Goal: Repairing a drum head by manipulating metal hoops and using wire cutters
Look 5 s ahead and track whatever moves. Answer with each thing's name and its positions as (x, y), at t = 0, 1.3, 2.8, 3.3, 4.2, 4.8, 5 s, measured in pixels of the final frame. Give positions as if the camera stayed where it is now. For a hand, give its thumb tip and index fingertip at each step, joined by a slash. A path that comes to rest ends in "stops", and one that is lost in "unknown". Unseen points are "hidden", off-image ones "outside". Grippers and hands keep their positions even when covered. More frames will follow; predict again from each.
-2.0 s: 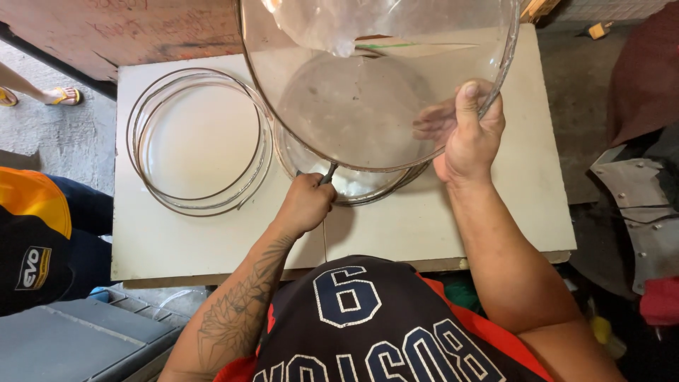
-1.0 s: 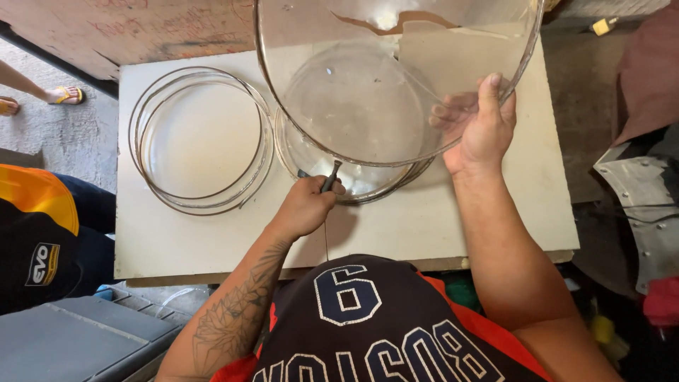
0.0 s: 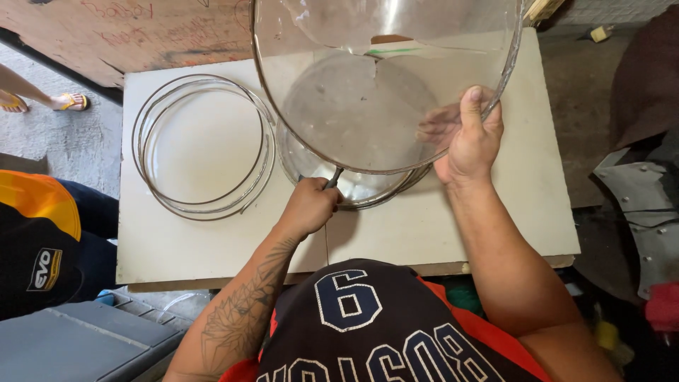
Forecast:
torn clear drum head with metal rim: (387, 45) (399, 46) (392, 53) (379, 51) (403, 59) (393, 56) (383, 53)
left hand: (334, 196)/(340, 203) (339, 207)/(344, 211) (343, 211)/(354, 206) (348, 202)/(355, 207) (343, 206)/(352, 204) (342, 202)/(345, 210) (343, 200)/(348, 207)
right hand: (482, 88)/(471, 94) (499, 88)/(485, 94) (485, 96)/(476, 102) (466, 98)/(459, 103) (492, 99)/(477, 106) (482, 97)/(471, 104) (475, 95)/(467, 102)

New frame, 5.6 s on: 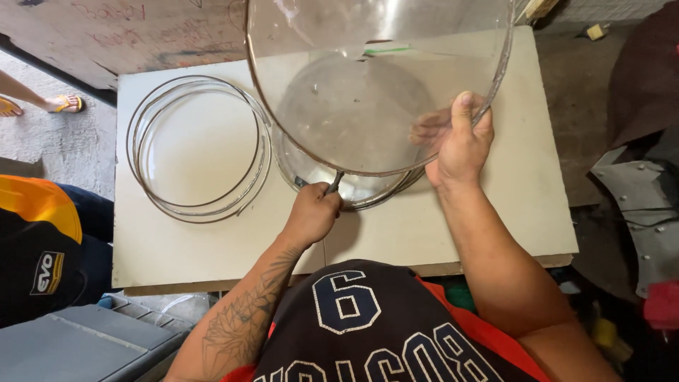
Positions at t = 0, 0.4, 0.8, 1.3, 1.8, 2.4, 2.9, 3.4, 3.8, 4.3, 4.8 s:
torn clear drum head with metal rim: (380, 48) (386, 48) (383, 50) (378, 52) (377, 49) (383, 48) (378, 46) (377, 49) (381, 48) (382, 47) (403, 51)
dark metal wire cutters: (334, 185) (333, 187) (335, 188) (334, 187) (333, 186) (333, 190) (332, 189) (333, 186) (330, 186) (331, 187) (311, 180)
left hand: (334, 200)/(341, 207) (334, 201)/(338, 210) (341, 204)/(344, 213) (339, 203)/(340, 212) (339, 204)/(343, 209) (334, 208)/(339, 214) (334, 207)/(342, 210) (335, 201)/(341, 206) (332, 204)/(338, 211) (332, 204)/(339, 209) (317, 194)/(326, 190)
right hand: (474, 94)/(463, 100) (479, 92)/(465, 100) (476, 95)/(464, 102) (467, 99)/(458, 105) (467, 98)/(457, 104) (475, 97)/(462, 104) (473, 98)/(460, 103) (467, 99)/(456, 105) (471, 97)/(458, 105) (476, 92)/(461, 101) (497, 92)/(481, 101)

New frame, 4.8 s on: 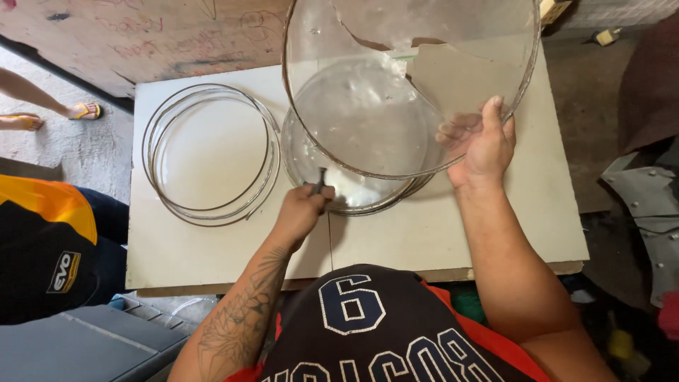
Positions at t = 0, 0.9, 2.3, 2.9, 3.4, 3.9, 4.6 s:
torn clear drum head with metal rim: (411, 58) (391, 79) (377, 83) (372, 87) (383, 84) (377, 93) (379, 115)
dark metal wire cutters: (319, 184) (289, 160) (299, 155) (304, 154) (290, 160) (282, 174) (282, 178)
left hand: (325, 198)/(334, 194) (306, 159)/(307, 160) (305, 159)/(316, 155) (303, 158)/(313, 159) (302, 159)/(307, 164) (310, 176)/(303, 181) (303, 180)/(299, 188)
right hand: (504, 98)/(488, 106) (486, 111)/(471, 120) (468, 118)/(453, 130) (464, 120)/(447, 132) (474, 119)/(458, 128) (492, 110)/(470, 111) (487, 117)/(470, 128)

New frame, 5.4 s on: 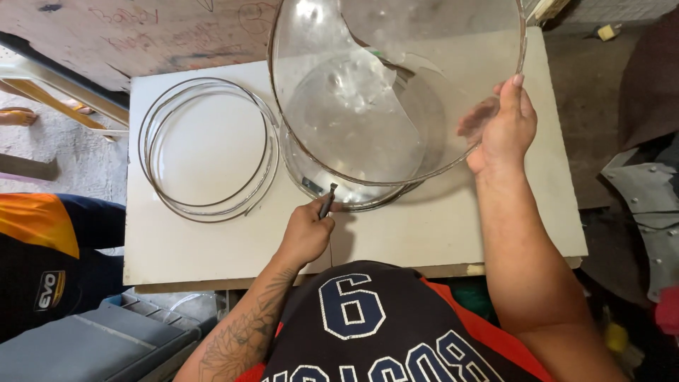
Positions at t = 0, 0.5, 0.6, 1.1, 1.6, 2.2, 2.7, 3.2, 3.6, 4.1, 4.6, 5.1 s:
torn clear drum head with metal rim: (397, 62) (400, 62) (400, 62) (386, 61) (388, 59) (400, 67) (398, 63) (403, 69) (397, 70) (389, 71) (396, 90) (395, 93)
left hand: (330, 226)/(341, 210) (329, 217)/(342, 209) (328, 216)/(339, 211) (332, 213)/(337, 213) (329, 203)/(334, 208) (334, 206)/(331, 215) (335, 207)/(327, 220) (336, 208)/(329, 220) (333, 206)/(327, 222) (329, 208)/(322, 223) stops
right hand: (524, 79)/(499, 92) (520, 76)/(493, 96) (520, 77)/(492, 97) (508, 86)/(483, 97) (506, 86)/(482, 96) (508, 83)/(486, 99) (502, 87)/(480, 107) (504, 91)/(484, 108) (496, 92)/(477, 106) (490, 91)/(470, 107) (487, 104)/(472, 113) (489, 103)/(474, 116)

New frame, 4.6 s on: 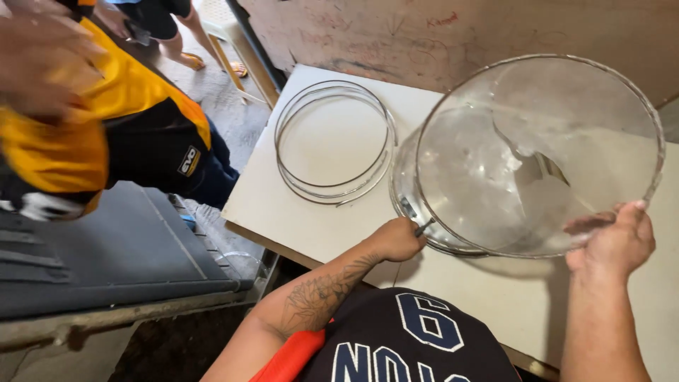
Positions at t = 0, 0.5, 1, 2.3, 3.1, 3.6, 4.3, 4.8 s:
torn clear drum head with metal rim: (539, 156) (536, 158) (538, 160) (541, 152) (482, 178) (491, 182) (498, 189) (498, 187)
dark metal wire cutters: (422, 229) (423, 228) (424, 228) (420, 230) (391, 225) (395, 224) (398, 218) (407, 220)
left hand: (426, 238)/(413, 247) (425, 238)/(415, 247) (425, 236)/(415, 246) (419, 245)/(414, 250) (396, 241)/(399, 240) (399, 239)/(402, 241) (402, 235)/(406, 234) (410, 237)/(416, 235)
right hand: (640, 206)/(616, 209) (642, 206)/(616, 212) (643, 206)/(615, 213) (660, 205)/(632, 207) (567, 213)/(549, 215) (578, 219)/(559, 221) (586, 224)/(566, 226) (585, 224)/(567, 226)

